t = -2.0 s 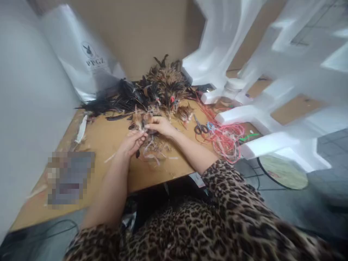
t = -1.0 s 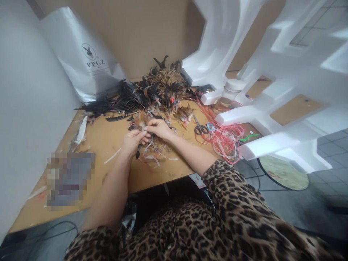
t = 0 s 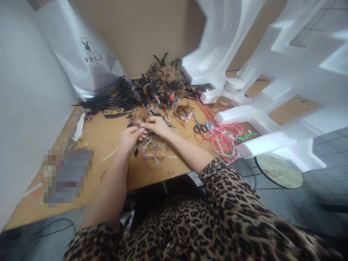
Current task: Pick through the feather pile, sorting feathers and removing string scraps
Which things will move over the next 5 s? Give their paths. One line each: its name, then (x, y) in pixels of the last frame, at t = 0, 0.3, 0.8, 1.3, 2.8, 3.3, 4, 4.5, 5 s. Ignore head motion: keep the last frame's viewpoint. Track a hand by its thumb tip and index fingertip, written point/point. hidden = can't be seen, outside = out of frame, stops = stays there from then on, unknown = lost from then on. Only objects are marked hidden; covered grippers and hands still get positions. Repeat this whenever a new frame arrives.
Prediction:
bunch of brown feathers: (141, 117) (120, 116) (128, 119) (135, 121) (139, 118) (139, 118) (131, 116) (124, 117) (118, 115)
left hand: (144, 129)/(145, 131) (131, 123)/(131, 125) (137, 125)/(137, 125) (141, 129)/(141, 129) (144, 129)/(143, 130) (145, 130)/(145, 131) (137, 125)/(137, 128) (133, 123)/(133, 126) (128, 123)/(126, 125)
right hand: (141, 124)/(146, 127) (149, 120)/(150, 121) (146, 127)/(145, 128) (145, 127)/(142, 126) (141, 125)/(146, 127) (142, 127)/(146, 127) (156, 122)/(152, 119) (156, 119)/(156, 121) (148, 123)/(148, 122)

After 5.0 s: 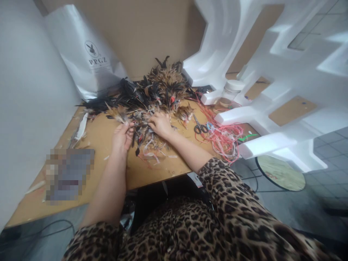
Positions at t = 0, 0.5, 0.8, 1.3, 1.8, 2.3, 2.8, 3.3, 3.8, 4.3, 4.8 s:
bunch of brown feathers: (120, 115) (124, 117) (130, 117) (133, 118) (135, 118) (128, 116) (111, 115) (113, 116) (117, 115) (127, 112) (120, 112)
left hand: (130, 123)/(128, 125) (132, 123)/(131, 125) (138, 124)/(137, 126) (140, 126)/(139, 128) (141, 126)/(140, 128) (136, 124)/(136, 126) (122, 121)/(121, 123) (124, 121)/(123, 124) (128, 122)/(126, 125) (135, 124)/(132, 126) (130, 122)/(130, 123)
right hand: (149, 123)/(149, 123) (148, 121)/(149, 123) (145, 121)/(145, 122) (141, 126)/(143, 127) (140, 129)/(142, 126) (145, 122)/(147, 122) (156, 121)/(152, 117) (139, 125)/(138, 124) (139, 118)/(141, 119) (145, 129)/(145, 130) (140, 122)/(139, 119)

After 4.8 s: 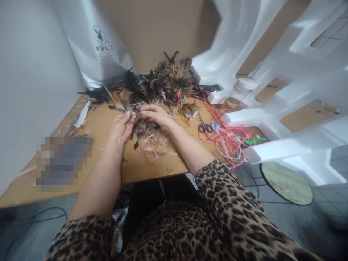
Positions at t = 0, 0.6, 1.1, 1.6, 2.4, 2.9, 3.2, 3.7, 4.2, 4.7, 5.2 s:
bunch of brown feathers: (122, 101) (125, 104) (134, 109) (129, 107) (117, 102) (119, 103) (123, 104) (123, 104) (123, 104) (121, 104) (126, 106)
left hand: (132, 112)/(131, 113) (133, 114)/(134, 115) (139, 121)/(139, 121) (137, 117)/(136, 119) (129, 111)/(128, 113) (130, 113)/(129, 114) (132, 114)/(131, 115) (132, 114)/(131, 115) (132, 114)/(132, 115) (131, 114)/(131, 114) (134, 116)/(135, 115)
right hand: (141, 113)/(141, 111) (143, 114)/(142, 116) (142, 116)/(142, 116) (148, 111)/(147, 111) (148, 124)/(144, 124) (147, 115)/(146, 116) (152, 105)/(153, 107) (149, 124)/(146, 124) (150, 123)/(144, 121) (150, 103)/(151, 105) (150, 102)/(156, 108)

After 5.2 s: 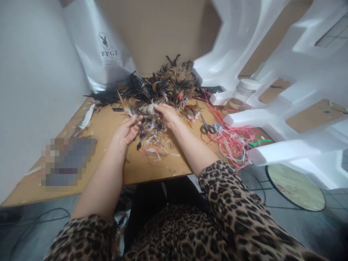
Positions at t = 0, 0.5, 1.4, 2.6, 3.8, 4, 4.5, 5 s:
bunch of brown feathers: (129, 107) (134, 110) (139, 112) (140, 112) (137, 109) (132, 106) (135, 109) (139, 109)
left hand: (136, 117)/(137, 116) (142, 119)/(142, 117) (142, 122)/(141, 122) (141, 119)/(139, 121) (140, 117)/(136, 122) (136, 115)/(134, 119) (140, 119)/(140, 119) (143, 120)/(142, 121)
right hand: (152, 103)/(158, 109) (145, 111)/(152, 114) (147, 121)/(154, 123) (141, 126)/(143, 128) (136, 127)/(142, 127) (138, 123)/(143, 124) (142, 116)/(144, 118) (142, 115)/(146, 117)

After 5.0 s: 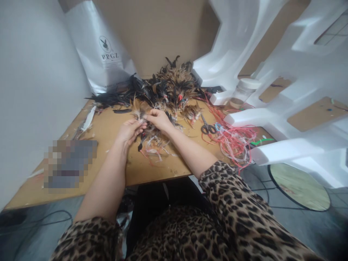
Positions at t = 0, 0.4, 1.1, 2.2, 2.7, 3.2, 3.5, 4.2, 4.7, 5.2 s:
bunch of brown feathers: (139, 110) (140, 110) (131, 110) (137, 112) (136, 110) (138, 111) (139, 110) (135, 111) stops
right hand: (143, 116)/(147, 118) (143, 117)/(146, 120) (154, 122)/(158, 125) (145, 114)/(147, 116) (143, 115)/(145, 117) (143, 117)/(145, 118) (145, 113)/(144, 114) (143, 117)/(144, 116) (154, 110)/(156, 114) (163, 115)/(163, 117)

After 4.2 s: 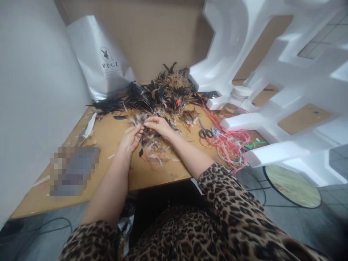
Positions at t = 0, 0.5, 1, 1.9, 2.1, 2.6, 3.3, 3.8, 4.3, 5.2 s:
bunch of brown feathers: (136, 118) (134, 119) (134, 119) (137, 118) (138, 117) (150, 116) (147, 120) (149, 120) (152, 119) (138, 121)
left hand: (141, 126)/(141, 127) (140, 126)/(140, 126) (141, 127)/(141, 128) (145, 127)/(144, 127) (144, 126)/(145, 124) (153, 126)/(151, 128) (153, 129)/(152, 131) (154, 130)/(153, 133) (156, 132)/(154, 133) (147, 126)/(146, 128)
right hand: (144, 124)/(145, 123) (154, 117)/(156, 120) (163, 121)/(163, 123) (159, 118)/(159, 118) (154, 123)/(154, 121) (155, 130)/(155, 131) (154, 124)/(156, 125) (153, 127)/(154, 128) (153, 128)/(156, 130) (154, 145)/(155, 146)

